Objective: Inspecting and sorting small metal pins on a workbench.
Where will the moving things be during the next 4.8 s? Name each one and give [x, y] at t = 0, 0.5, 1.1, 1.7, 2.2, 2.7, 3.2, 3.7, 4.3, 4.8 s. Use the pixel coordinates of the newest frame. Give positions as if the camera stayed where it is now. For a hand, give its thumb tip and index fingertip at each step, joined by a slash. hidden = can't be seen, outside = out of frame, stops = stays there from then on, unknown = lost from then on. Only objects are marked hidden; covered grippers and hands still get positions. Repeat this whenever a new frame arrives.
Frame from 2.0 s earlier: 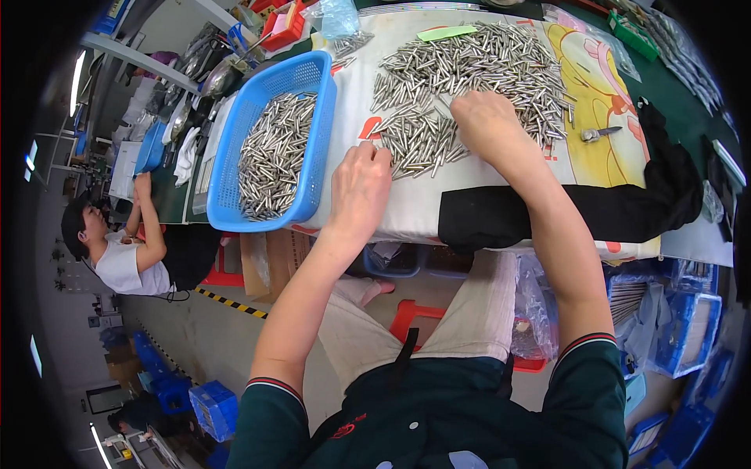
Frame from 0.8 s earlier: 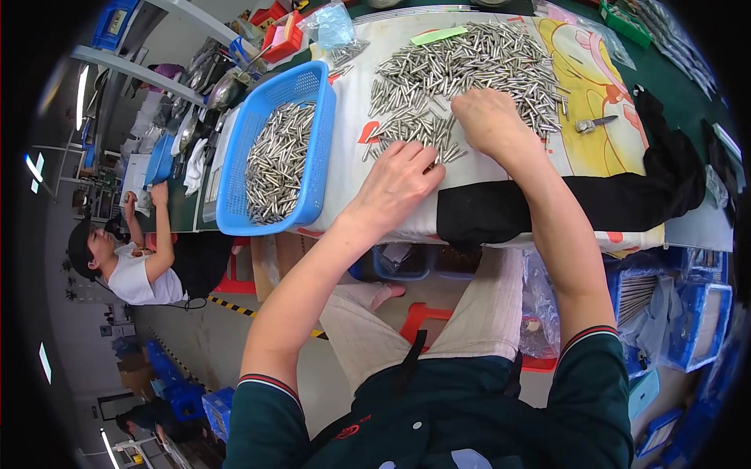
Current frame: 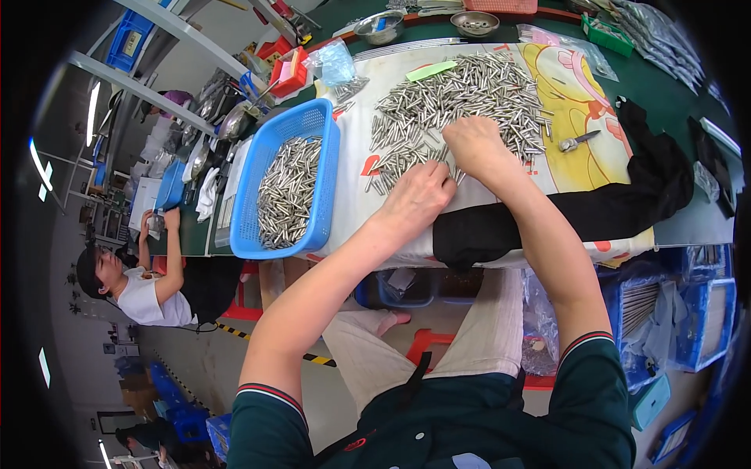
bunch of small metal pins: hidden [430, 109] [428, 111] [429, 114] [428, 115] [431, 124] [431, 123] [432, 130] [435, 135] [440, 140]
left hand: [434, 194]/[436, 192] [424, 119]/[426, 108] [420, 119]/[423, 108] [421, 120]/[421, 107] [422, 120]/[429, 113] [429, 128]/[436, 128] [425, 125]/[437, 124] [416, 129]/[425, 131] [418, 133]/[433, 135] [424, 134]/[444, 137]
right hand: [455, 148]/[452, 146] [436, 119]/[435, 114] [431, 119]/[430, 108] [431, 121]/[428, 108] [431, 121]/[436, 118] [440, 129]/[440, 127] [438, 130]/[441, 126] [437, 125]/[439, 128] [439, 128]/[441, 129] [435, 130]/[442, 131]

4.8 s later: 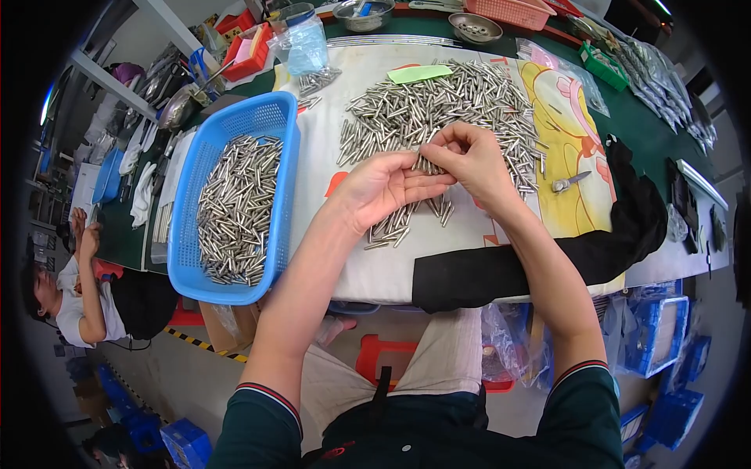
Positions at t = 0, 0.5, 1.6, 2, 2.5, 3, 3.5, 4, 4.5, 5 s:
left hand: [410, 154]/[432, 159] [406, 152]/[431, 161] [410, 210]/[419, 203] [425, 207]/[427, 204] [394, 196]/[398, 189] [397, 217]/[400, 210] [403, 212]/[407, 209] [418, 204]/[425, 200] [422, 208]/[429, 201] [407, 131]/[409, 127]
right hand: [423, 151]/[431, 152] [428, 134]/[433, 145] [456, 210]/[452, 197] [461, 180]/[458, 174] [464, 166]/[461, 164] [453, 165]/[451, 163] [472, 175]/[464, 169] [452, 169]/[450, 167] [442, 172]/[443, 168] [439, 135]/[439, 127]

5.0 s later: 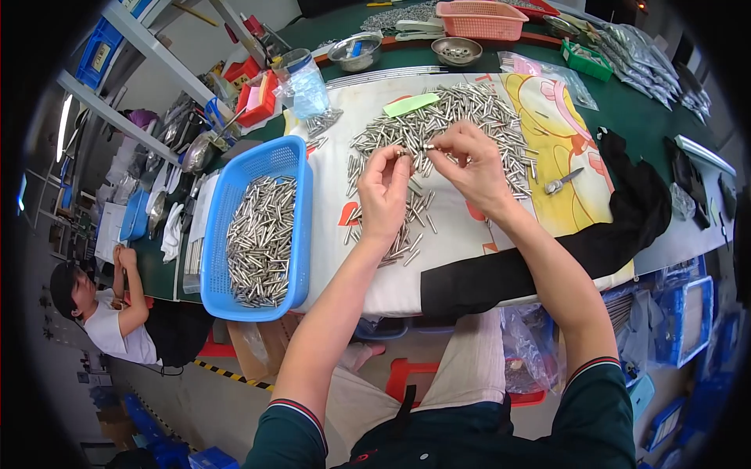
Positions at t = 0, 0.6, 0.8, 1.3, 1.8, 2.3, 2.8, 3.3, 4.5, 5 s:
bunch of small metal pins: [418, 149] [420, 159] [420, 160] [420, 158] [420, 162] [420, 164] [424, 172] [424, 174] hidden hidden
left hand: [403, 157]/[404, 153] [413, 163]/[413, 155] [412, 163]/[413, 154] [412, 162]/[421, 160] [412, 166]/[424, 167] [411, 164]/[427, 162] [408, 169]/[420, 169] [407, 169]/[427, 168] [352, 230]/[348, 223] [413, 223]/[429, 213]
right hand: [431, 156]/[430, 148] [422, 168]/[418, 157] [423, 168]/[419, 156] [424, 169]/[431, 172] [424, 172]/[430, 174] [425, 172]/[431, 171] [428, 157]/[415, 154] [430, 158]/[419, 162] [441, 193]/[441, 192] [439, 181]/[442, 177]

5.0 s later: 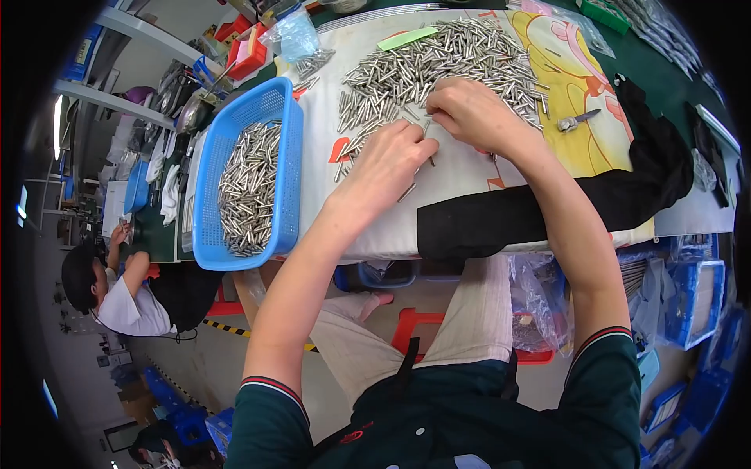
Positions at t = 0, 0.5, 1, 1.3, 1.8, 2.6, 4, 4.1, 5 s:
left hand: [408, 160]/[426, 148] [414, 161]/[415, 156] [415, 161]/[414, 156] [387, 205]/[388, 198] [370, 213]/[370, 207] [369, 212]/[372, 204] [346, 186]/[353, 178] stops
right hand: [436, 114]/[439, 111] [425, 130]/[431, 124] [446, 132]/[448, 124] [447, 131]/[441, 133] [421, 171]/[422, 169] [424, 145]/[426, 146] [430, 138]/[431, 136] stops

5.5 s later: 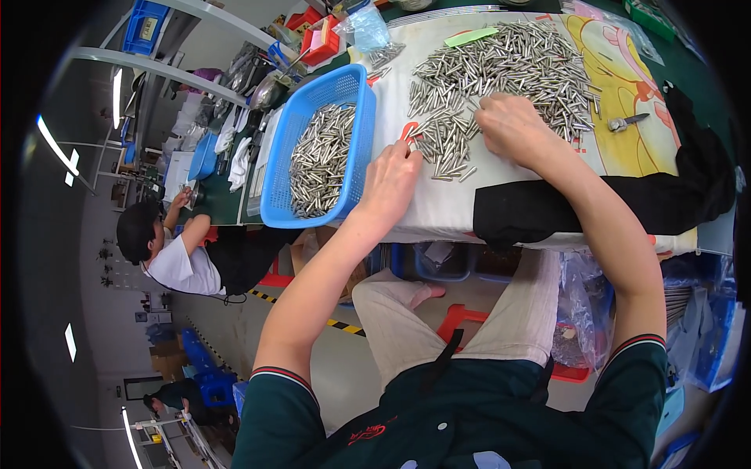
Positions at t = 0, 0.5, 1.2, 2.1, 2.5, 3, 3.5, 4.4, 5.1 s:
left hand: [409, 167]/[411, 163] [403, 163]/[406, 162] [462, 86]/[467, 79] [464, 90]/[471, 81] [465, 90]/[472, 82] [462, 91]/[472, 83] [462, 91]/[470, 83] [467, 100]/[478, 99] [465, 97]/[479, 97]
right hand: [489, 128]/[492, 127] [488, 127]/[489, 128] [473, 92]/[473, 83] [472, 95]/[480, 87] [476, 94]/[482, 87] [471, 96]/[479, 86] [471, 96]/[478, 90] [478, 102]/[484, 103] [478, 102]/[489, 100]

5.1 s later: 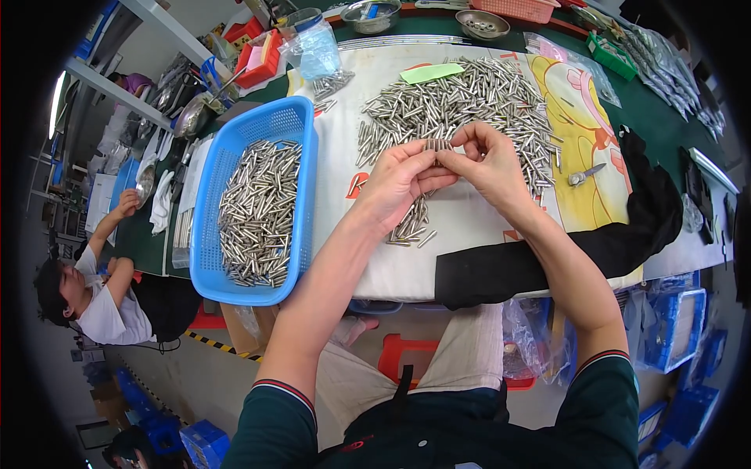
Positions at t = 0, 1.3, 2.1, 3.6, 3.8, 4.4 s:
bunch of small metal pins: [438, 145] [419, 171] hidden hidden hidden hidden
left hand: [429, 150]/[443, 150] [405, 155]/[427, 160] [324, 207]/[318, 181] [358, 187]/[367, 175] [353, 188]/[365, 176] [379, 179]/[386, 169]
right hand: [441, 155]/[452, 151] [450, 130]/[456, 142] [440, 188]/[440, 173] [462, 168]/[458, 171] [448, 166]/[446, 168] [468, 165]/[468, 168]

